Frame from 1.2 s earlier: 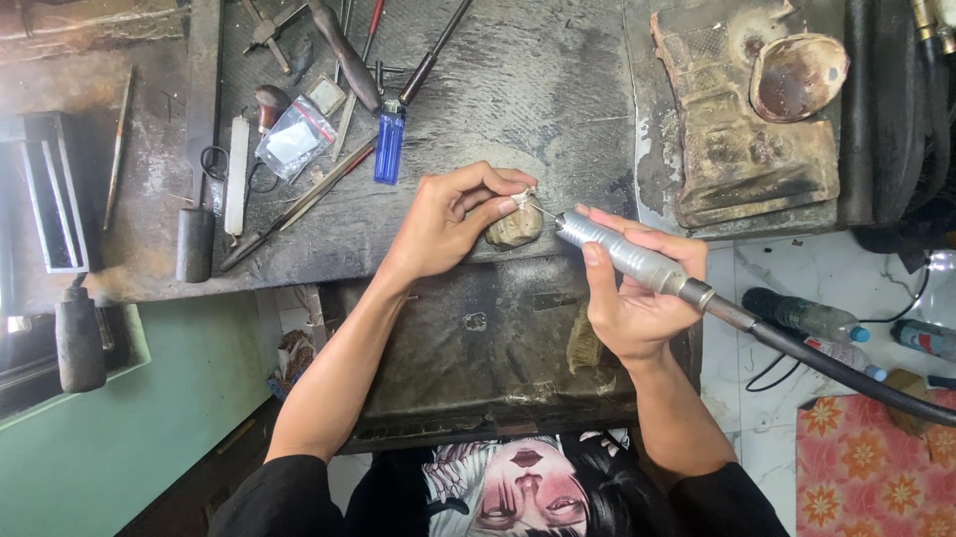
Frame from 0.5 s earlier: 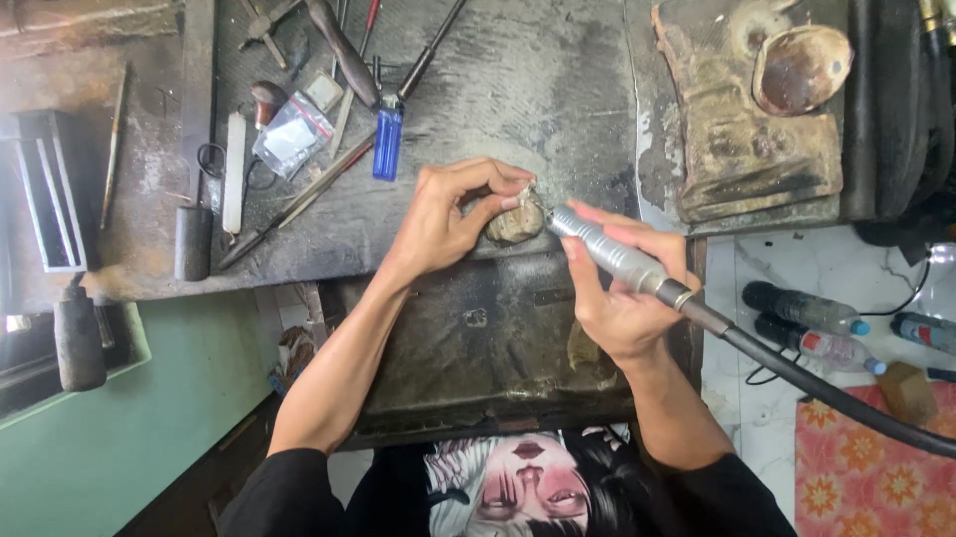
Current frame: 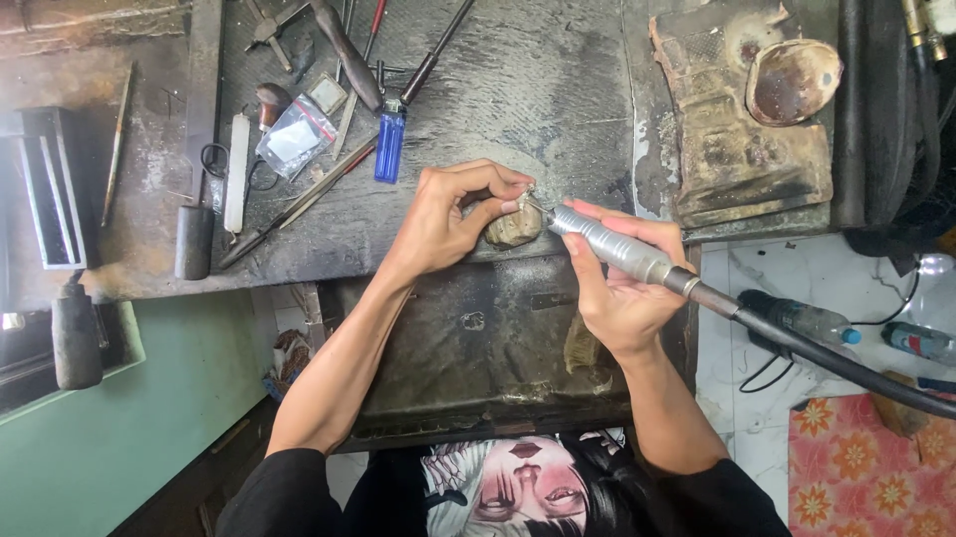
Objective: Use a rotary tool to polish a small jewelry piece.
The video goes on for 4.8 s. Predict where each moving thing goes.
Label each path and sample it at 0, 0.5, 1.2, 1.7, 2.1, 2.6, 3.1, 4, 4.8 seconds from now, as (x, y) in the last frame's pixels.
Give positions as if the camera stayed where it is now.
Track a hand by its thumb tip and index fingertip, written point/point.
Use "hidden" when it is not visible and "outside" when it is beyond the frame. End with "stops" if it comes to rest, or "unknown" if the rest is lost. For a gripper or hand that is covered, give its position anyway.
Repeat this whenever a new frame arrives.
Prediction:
silver rotary tool handpiece: (618, 249) (618, 247) (655, 248) (656, 244) (657, 241) (654, 242) (632, 246) (627, 245) (614, 247)
left hand: (519, 204)/(517, 203) (519, 203)/(516, 202) (509, 198)/(518, 188) (511, 200)/(520, 175) (513, 199)/(521, 179) (513, 199)/(521, 181) (518, 203)/(520, 180) (516, 201)/(516, 199) (519, 201)/(514, 200)
right hand: (564, 233)/(604, 229) (563, 228)/(602, 223) (607, 233)/(662, 229) (623, 231)/(686, 223) (628, 230)/(688, 228) (626, 229)/(683, 228) (599, 232)/(652, 237) (579, 228)/(633, 224) (559, 233)/(598, 222)

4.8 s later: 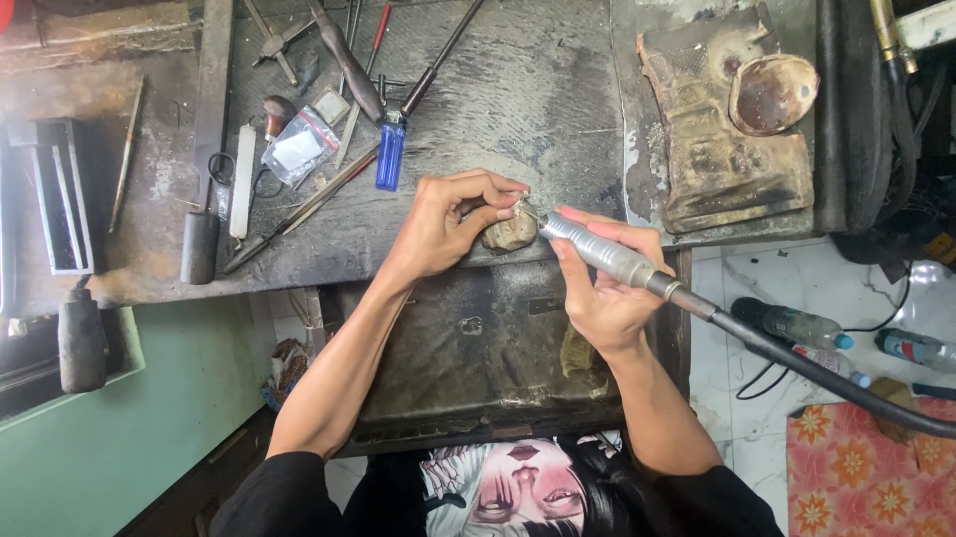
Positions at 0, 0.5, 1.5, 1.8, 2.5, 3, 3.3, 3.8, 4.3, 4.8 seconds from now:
silver rotary tool handpiece: (603, 254) (606, 250) (652, 228) (649, 222) (646, 227) (643, 237) (655, 240) (655, 241) (655, 236) (654, 232)
left hand: (513, 210)/(509, 210) (511, 208)/(509, 208) (508, 207)/(513, 189) (510, 207)/(514, 185) (512, 212)/(516, 197) (506, 205)/(516, 196) (508, 206)/(517, 194) (510, 206)/(517, 188) (506, 206)/(513, 179) (503, 209)/(497, 164)
right hand: (552, 240)/(589, 230) (552, 233)/(588, 226) (626, 219)/(682, 207) (626, 215)/(682, 203) (621, 218)/(679, 206) (622, 230)/(682, 220) (641, 235)/(700, 219) (653, 239)/(704, 222) (654, 235)/(702, 218) (654, 231)/(694, 217)

